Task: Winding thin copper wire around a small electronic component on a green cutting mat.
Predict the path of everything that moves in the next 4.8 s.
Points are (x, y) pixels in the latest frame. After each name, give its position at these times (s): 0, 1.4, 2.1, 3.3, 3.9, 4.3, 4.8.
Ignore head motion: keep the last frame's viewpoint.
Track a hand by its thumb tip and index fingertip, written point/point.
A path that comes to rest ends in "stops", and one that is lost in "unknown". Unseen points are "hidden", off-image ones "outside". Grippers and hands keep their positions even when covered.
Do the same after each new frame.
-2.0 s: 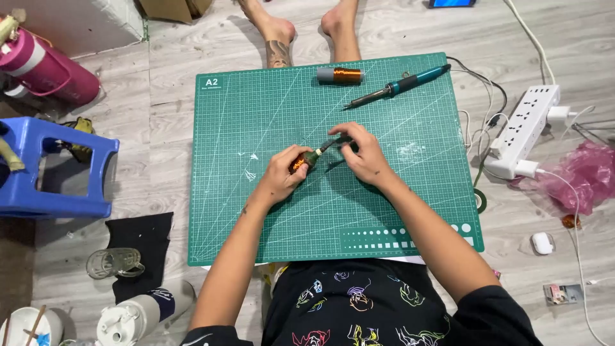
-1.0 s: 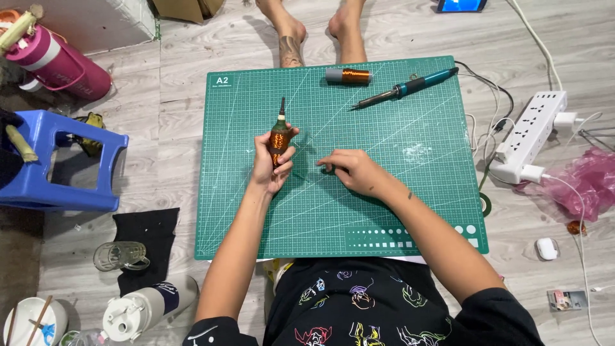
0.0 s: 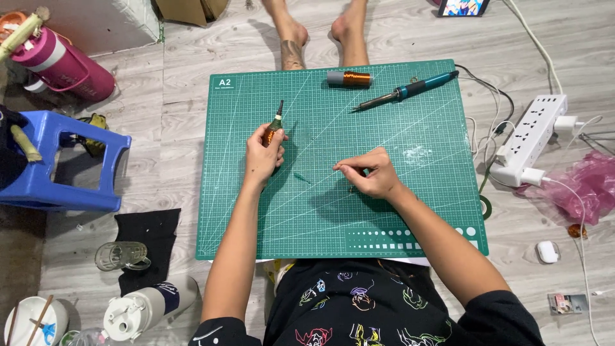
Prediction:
green pointed tool wrapped in copper wire: (272, 133) (332, 156) (319, 144) (335, 169) (331, 159) (339, 175) (329, 162)
left hand: (281, 131)/(282, 127) (338, 166)/(336, 156) (327, 152)/(324, 140) (327, 177)/(333, 156) (321, 160)/(321, 154) (327, 167)/(330, 164) (315, 164)/(321, 150)
right hand: (342, 166)/(335, 167) (457, 216)/(458, 186) (335, 166)/(344, 171) (353, 154)/(354, 167) (339, 177)/(330, 181) (347, 154)/(343, 157) (336, 194)/(328, 193)

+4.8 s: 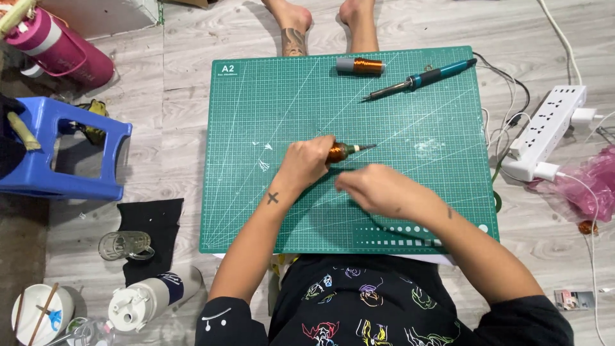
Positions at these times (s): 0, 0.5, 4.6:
left hand: (324, 154)/(330, 139) (346, 163)/(348, 139) (342, 166)/(346, 153)
right hand: (347, 186)/(338, 184) (356, 159)/(357, 167) (432, 173)/(413, 147)

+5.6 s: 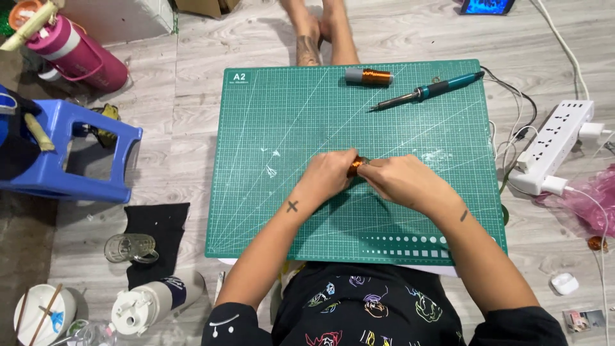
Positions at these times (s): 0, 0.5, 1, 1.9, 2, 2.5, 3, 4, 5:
green pointed tool wrapped in copper wire: (357, 167) (363, 173) (368, 176) (363, 175) (367, 181) (345, 155) (351, 168) (342, 150) (353, 161)
left hand: (345, 172)/(351, 157) (351, 167)/(355, 156) (363, 173)/(362, 164) (347, 167)/(353, 164) (355, 175)/(360, 170) (330, 156)/(332, 155) (348, 170)/(350, 165) (346, 161)/(341, 156) (360, 172)/(354, 168)
right hand: (368, 171)/(367, 172) (374, 159)/(367, 161) (376, 150)/(364, 154) (378, 156)/(370, 159) (378, 152)/(371, 154) (356, 180)/(358, 185) (364, 161)/(360, 167) (364, 169)/(363, 172) (377, 168)/(380, 174)

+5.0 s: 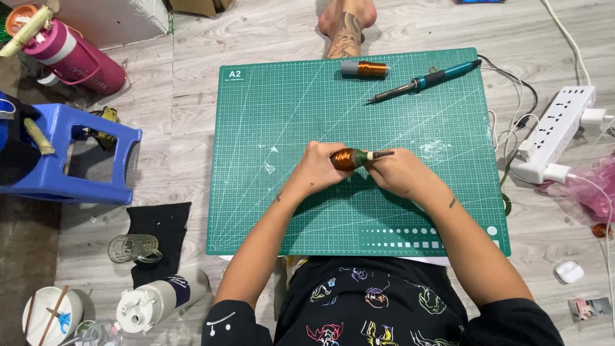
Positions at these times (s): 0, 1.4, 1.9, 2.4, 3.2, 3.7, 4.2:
green pointed tool wrapped in copper wire: (347, 159) (369, 163) (371, 164) (428, 195) (418, 172) (424, 161) (402, 184)
left hand: (354, 169)/(347, 165) (388, 175)/(387, 167) (392, 179)/(391, 169) (443, 212)/(450, 196) (449, 193)/(451, 176) (469, 181)/(466, 163) (432, 203)/(428, 195)
right hand: (371, 165)/(375, 170) (519, 169)/(513, 158) (546, 176)/(540, 162) (606, 207)/(606, 200) outside outside outside/(599, 221)

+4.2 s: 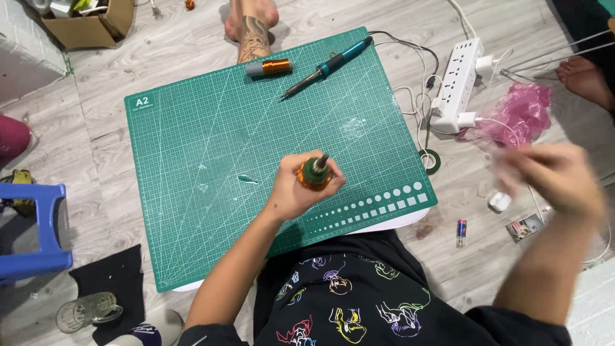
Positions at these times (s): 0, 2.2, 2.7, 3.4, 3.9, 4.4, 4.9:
green pointed tool wrapped in copper wire: (314, 172) (281, 226) (197, 250) (213, 305) (208, 299) (207, 282) (213, 278)
thin white cable: (412, 100) (412, 100) (412, 100) (412, 100) (423, 155) (508, 156) (533, 136)
left hand: (345, 182)/(340, 176) (310, 229)/(305, 229) (237, 252)/(227, 246) (251, 305)/(241, 302) (244, 300)/(235, 298) (239, 283)/(231, 278) (245, 277)/(237, 273)

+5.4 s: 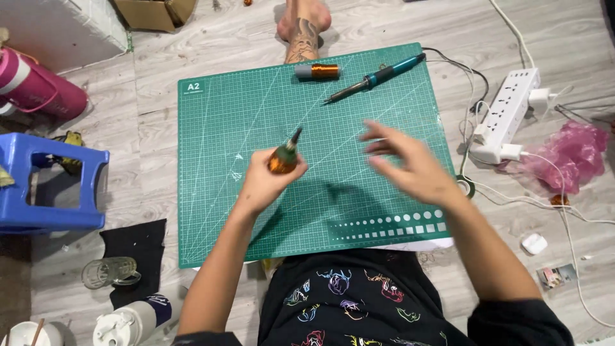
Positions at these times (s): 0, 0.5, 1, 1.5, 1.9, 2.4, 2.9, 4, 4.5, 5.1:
green pointed tool wrapped in copper wire: (283, 159) (291, 141) (328, 179) (331, 170) (319, 138) (295, 125) (299, 131) (305, 143) (312, 156) (332, 135)
left hand: (308, 167)/(301, 168) (300, 156)/(297, 152) (311, 184)/(317, 171) (327, 184)/(327, 170) (322, 140)/(325, 150) (302, 127)/(310, 129) (310, 136)/(308, 124) (315, 149)/(311, 134) (326, 172)/(320, 158) (325, 153)/(323, 133)
right hand: (372, 161)/(364, 122) (323, 172)/(321, 172) (332, 138)/(333, 146) (349, 134)/(338, 137) (353, 139)/(342, 140) (365, 166)/(354, 165) (316, 153)/(316, 137) (320, 148)/(312, 127) (324, 163)/(315, 142) (328, 147)/(334, 119)

